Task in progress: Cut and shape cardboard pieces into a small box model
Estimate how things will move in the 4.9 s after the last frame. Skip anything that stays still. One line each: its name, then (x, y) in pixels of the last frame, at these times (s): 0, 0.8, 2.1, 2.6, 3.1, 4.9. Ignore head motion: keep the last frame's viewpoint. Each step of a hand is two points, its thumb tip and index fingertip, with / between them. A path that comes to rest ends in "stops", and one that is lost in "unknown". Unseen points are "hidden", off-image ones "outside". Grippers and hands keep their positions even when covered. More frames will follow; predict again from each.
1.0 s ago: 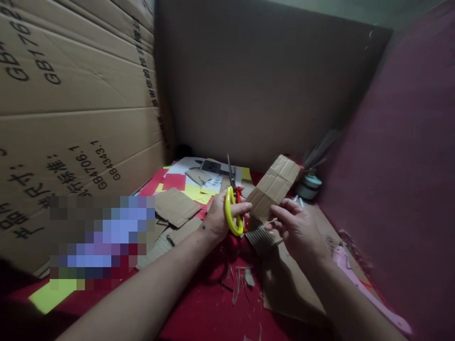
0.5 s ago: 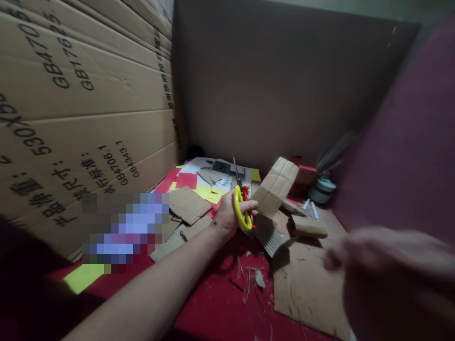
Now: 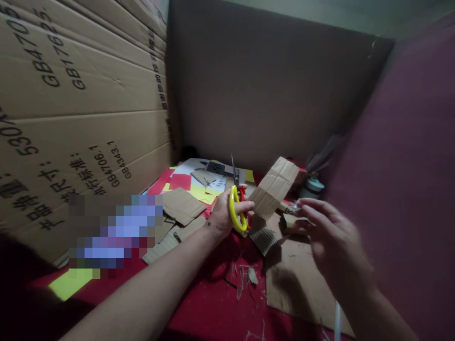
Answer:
red and yellow scissors: (237, 198) (243, 201) (214, 201) stops
creased cardboard strip: (274, 188) (299, 204) (313, 227) (303, 227) (303, 205) hidden
folded cardboard piece with corrugated tabs: (263, 234) (263, 234) (263, 234) (263, 234) (263, 234) (255, 212)
left hand: (257, 204)/(248, 189) (260, 205)/(253, 193) (222, 203)/(217, 197) (219, 204)/(215, 198) (218, 205)/(217, 200) (243, 216)/(254, 205)

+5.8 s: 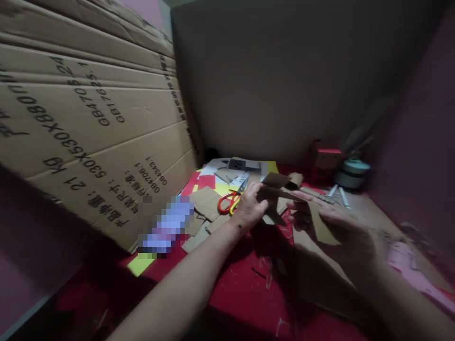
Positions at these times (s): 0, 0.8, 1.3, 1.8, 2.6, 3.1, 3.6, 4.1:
creased cardboard strip: (302, 205) (297, 209) (293, 207) (286, 219) (286, 224) (298, 224) (297, 219) (289, 223)
folded cardboard piece with corrugated tabs: (274, 202) (276, 211) (272, 209) (272, 237) (272, 239) (277, 238) (280, 232) (273, 234)
left hand: (268, 200)/(270, 191) (268, 204)/(272, 206) (261, 206)/(273, 193) (274, 226)/(284, 221) (267, 230)/(283, 220) (278, 222)/(289, 225) (273, 217)/(280, 225) (270, 221)/(279, 225)
right hand: (317, 213)/(296, 194) (292, 208)/(291, 196) (295, 221)/(290, 193) (293, 233)/(281, 208) (286, 231)/(282, 214) (284, 221)/(283, 207) (296, 221)/(287, 202) (291, 229)/(284, 205)

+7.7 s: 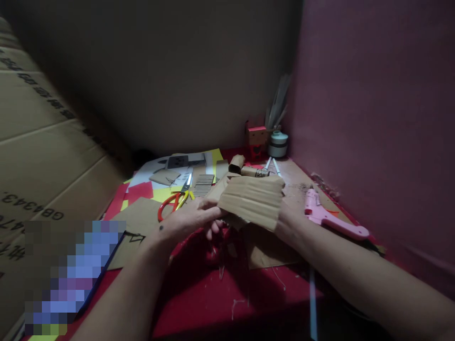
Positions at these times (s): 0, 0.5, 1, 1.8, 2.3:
creased cardboard strip: (251, 201) (256, 204) (242, 201) (225, 187) (230, 193)
folded cardboard piece with corrugated tabs: (235, 222) (237, 224) (240, 227) (242, 212) (242, 219)
left hand: (231, 211)/(230, 218) (234, 222)/(228, 181) (232, 226)/(231, 186) (215, 217)/(217, 180) (219, 219)/(220, 182)

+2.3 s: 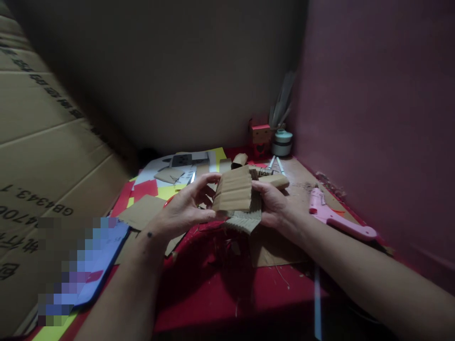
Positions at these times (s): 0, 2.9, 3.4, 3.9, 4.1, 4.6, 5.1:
creased cardboard strip: (233, 191) (248, 199) (250, 201) (243, 193) (241, 194) (243, 198) (244, 199)
left hand: (222, 217)/(223, 180) (231, 225)/(233, 185) (233, 227)/(235, 186) (228, 223)/(232, 184) (227, 224)/(233, 184) (228, 222)/(234, 186) (231, 234)/(235, 186)

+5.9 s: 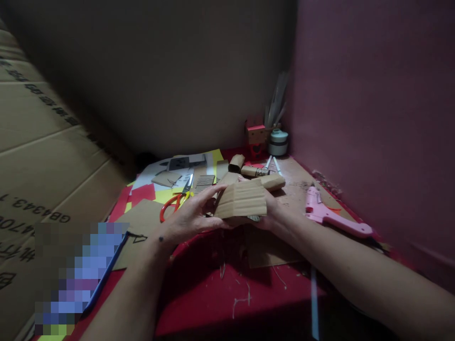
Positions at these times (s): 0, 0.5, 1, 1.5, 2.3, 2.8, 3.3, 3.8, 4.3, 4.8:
creased cardboard strip: (242, 200) (240, 200) (240, 201) (239, 200) (227, 194) (230, 197) (231, 197) stops
folded cardboard piece with corrugated tabs: (243, 221) (241, 220) (240, 220) (239, 220) (231, 211) (232, 214) (234, 214) stops
left hand: (229, 226)/(231, 190) (230, 227)/(231, 193) (231, 230)/(231, 194) (229, 225)/(229, 192) (221, 216)/(220, 187) (223, 218)/(223, 188) (226, 219)/(226, 187) (229, 215)/(230, 179) (233, 222)/(232, 180) (228, 216)/(230, 182)
right hand: (240, 175)/(227, 185) (237, 176)/(223, 190) (238, 174)/(223, 190) (239, 175)/(223, 189) (236, 176)/(228, 172) (235, 178)/(230, 185) (236, 178)/(228, 174) (236, 181)/(230, 179) (237, 181)/(232, 181) (237, 182)/(236, 183)

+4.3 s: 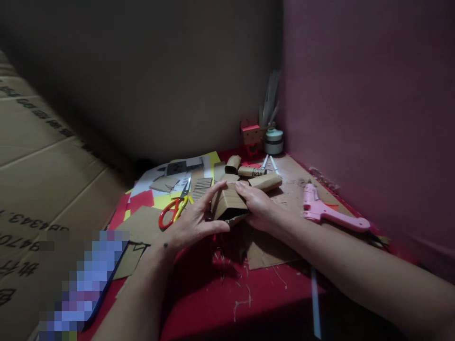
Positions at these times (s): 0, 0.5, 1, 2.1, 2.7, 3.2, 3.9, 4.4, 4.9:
left hand: (230, 224)/(228, 182) (225, 218)/(226, 184) (232, 213)/(231, 183) (234, 207)/(231, 184) (233, 206)/(231, 183) (236, 208)/(230, 183) (235, 206)/(230, 184) (237, 210)/(230, 186) (239, 220)/(227, 189)
right hand: (233, 183)/(228, 183) (233, 184)/(232, 185) (235, 184)/(234, 184) (237, 185)/(238, 186) (235, 183)/(233, 182) (233, 182)/(233, 182) (235, 181)/(235, 182) (232, 183)/(231, 188) (229, 188)/(225, 189)

